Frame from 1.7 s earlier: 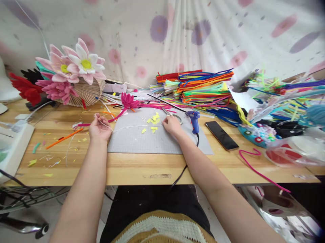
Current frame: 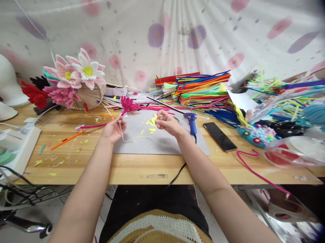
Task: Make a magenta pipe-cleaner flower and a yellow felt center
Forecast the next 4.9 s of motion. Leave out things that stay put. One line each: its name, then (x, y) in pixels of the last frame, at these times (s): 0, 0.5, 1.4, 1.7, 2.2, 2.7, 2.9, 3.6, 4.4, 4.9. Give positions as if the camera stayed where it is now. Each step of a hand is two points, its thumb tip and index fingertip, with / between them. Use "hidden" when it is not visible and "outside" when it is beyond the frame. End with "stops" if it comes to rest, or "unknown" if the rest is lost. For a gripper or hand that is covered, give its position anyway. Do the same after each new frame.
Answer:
thin white string: (133, 138) (143, 134) (143, 139) (143, 139) (142, 138) (143, 137) (142, 137) (143, 136) (133, 122) (139, 122)
left hand: (121, 118)/(121, 118) (149, 123)/(149, 125) (150, 128)/(150, 130) (150, 128)/(150, 131) (149, 127)/(149, 130) (147, 124)/(149, 128) (148, 125)/(150, 128) (148, 125)/(147, 127) (115, 114)/(115, 118) (123, 118)/(123, 119)
right hand: (156, 121)/(159, 117) (150, 122)/(151, 120) (148, 126)/(148, 123) (147, 123)/(147, 121) (147, 125)/(146, 126) (147, 124)/(148, 125) (147, 124)/(148, 125) (146, 124)/(147, 124) (148, 122)/(150, 124) (155, 116)/(156, 120)

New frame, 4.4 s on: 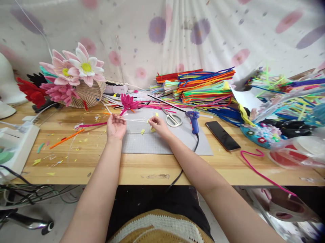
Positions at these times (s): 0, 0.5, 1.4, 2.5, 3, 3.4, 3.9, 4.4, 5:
thin white string: (134, 120) (140, 120) (140, 133) (145, 127) (146, 126) (145, 127) (148, 126) (147, 131) (147, 127)
left hand: (114, 112)/(114, 116) (123, 116)/(123, 117) (143, 121)/(142, 123) (148, 126)/(147, 129) (148, 125)/(147, 128) (149, 125)/(148, 128) (150, 125)/(152, 128) (150, 126)/(152, 129) (147, 126)/(150, 128)
right hand: (148, 120)/(150, 122) (156, 114)/(157, 118) (146, 123)/(150, 128) (146, 124)/(147, 128) (148, 121)/(146, 122) (146, 124)/(147, 125) (149, 121)/(151, 123) stops

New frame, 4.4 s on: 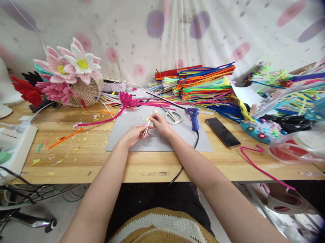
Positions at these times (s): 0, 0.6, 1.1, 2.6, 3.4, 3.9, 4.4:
thin white string: (147, 129) (146, 125) (144, 126) stops
left hand: (149, 124)/(152, 127) (147, 124)/(149, 126) (144, 121)/(145, 123) (138, 118)/(139, 120) (145, 120)/(142, 124) (139, 113)/(147, 121) (140, 113)/(147, 121)
right hand: (149, 118)/(150, 120) (149, 117)/(151, 119) (148, 116)/(150, 119) (142, 124)/(143, 125) (144, 121)/(146, 121) (143, 125)/(143, 126) (144, 127)/(141, 126)

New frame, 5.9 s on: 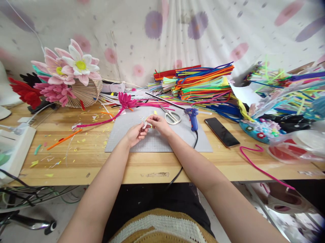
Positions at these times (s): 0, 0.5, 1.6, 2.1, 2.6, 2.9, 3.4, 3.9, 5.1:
white-handled scissors: (170, 116) (170, 116) (167, 115) (169, 112) (151, 120) (146, 125) (146, 125) (146, 123) (152, 117)
thin white string: (145, 125) (145, 125) (140, 121) (138, 120) (127, 116) (127, 116) (133, 117) (136, 117) (144, 124)
left hand: (144, 122)/(149, 126) (144, 123)/(149, 125) (139, 121)/(140, 122) (137, 120)/(137, 119) (125, 116)/(127, 117) (126, 116)/(127, 117) (131, 116)/(132, 116) (135, 116)/(135, 118) (146, 122)/(145, 123)
right hand: (146, 120)/(148, 122) (146, 120)/(148, 121) (169, 118)/(171, 113) (165, 114)/(168, 112) (153, 113)/(147, 125) (149, 116)/(140, 131) (150, 115)/(140, 129) (151, 113)/(141, 126) (143, 124)/(151, 118)

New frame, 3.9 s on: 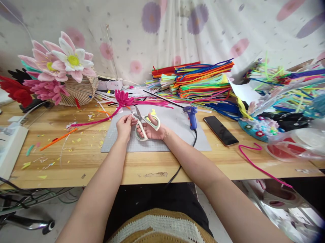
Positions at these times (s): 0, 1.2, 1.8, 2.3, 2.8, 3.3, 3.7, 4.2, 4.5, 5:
white-handled scissors: (144, 122) (150, 116) (152, 114) (153, 115) (151, 116) (154, 116) (149, 124) stops
thin white string: (134, 116) (141, 122) (142, 122) (140, 118) (139, 117) (130, 118) stops
left hand: (132, 115)/(132, 116) (143, 121)/(142, 122) (143, 119)/(142, 119) (145, 120)/(146, 118) (144, 119)/(144, 118) (133, 120)/(132, 123) stops
right hand: (148, 112)/(138, 125) (141, 123)/(148, 116) (143, 120)/(152, 115) (144, 118)/(147, 116) (142, 119)/(144, 119) (153, 115)/(152, 121) (149, 117)/(145, 132) (147, 119)/(146, 133) stops

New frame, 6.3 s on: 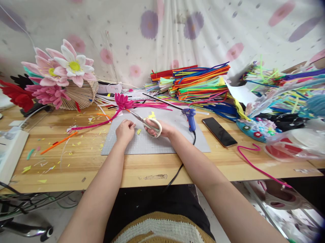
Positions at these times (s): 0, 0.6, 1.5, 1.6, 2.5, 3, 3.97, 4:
white-handled scissors: (147, 123) (154, 119) (150, 129) stops
right hand: (146, 118)/(147, 129) (156, 114)/(151, 126) (149, 123)/(150, 136) stops

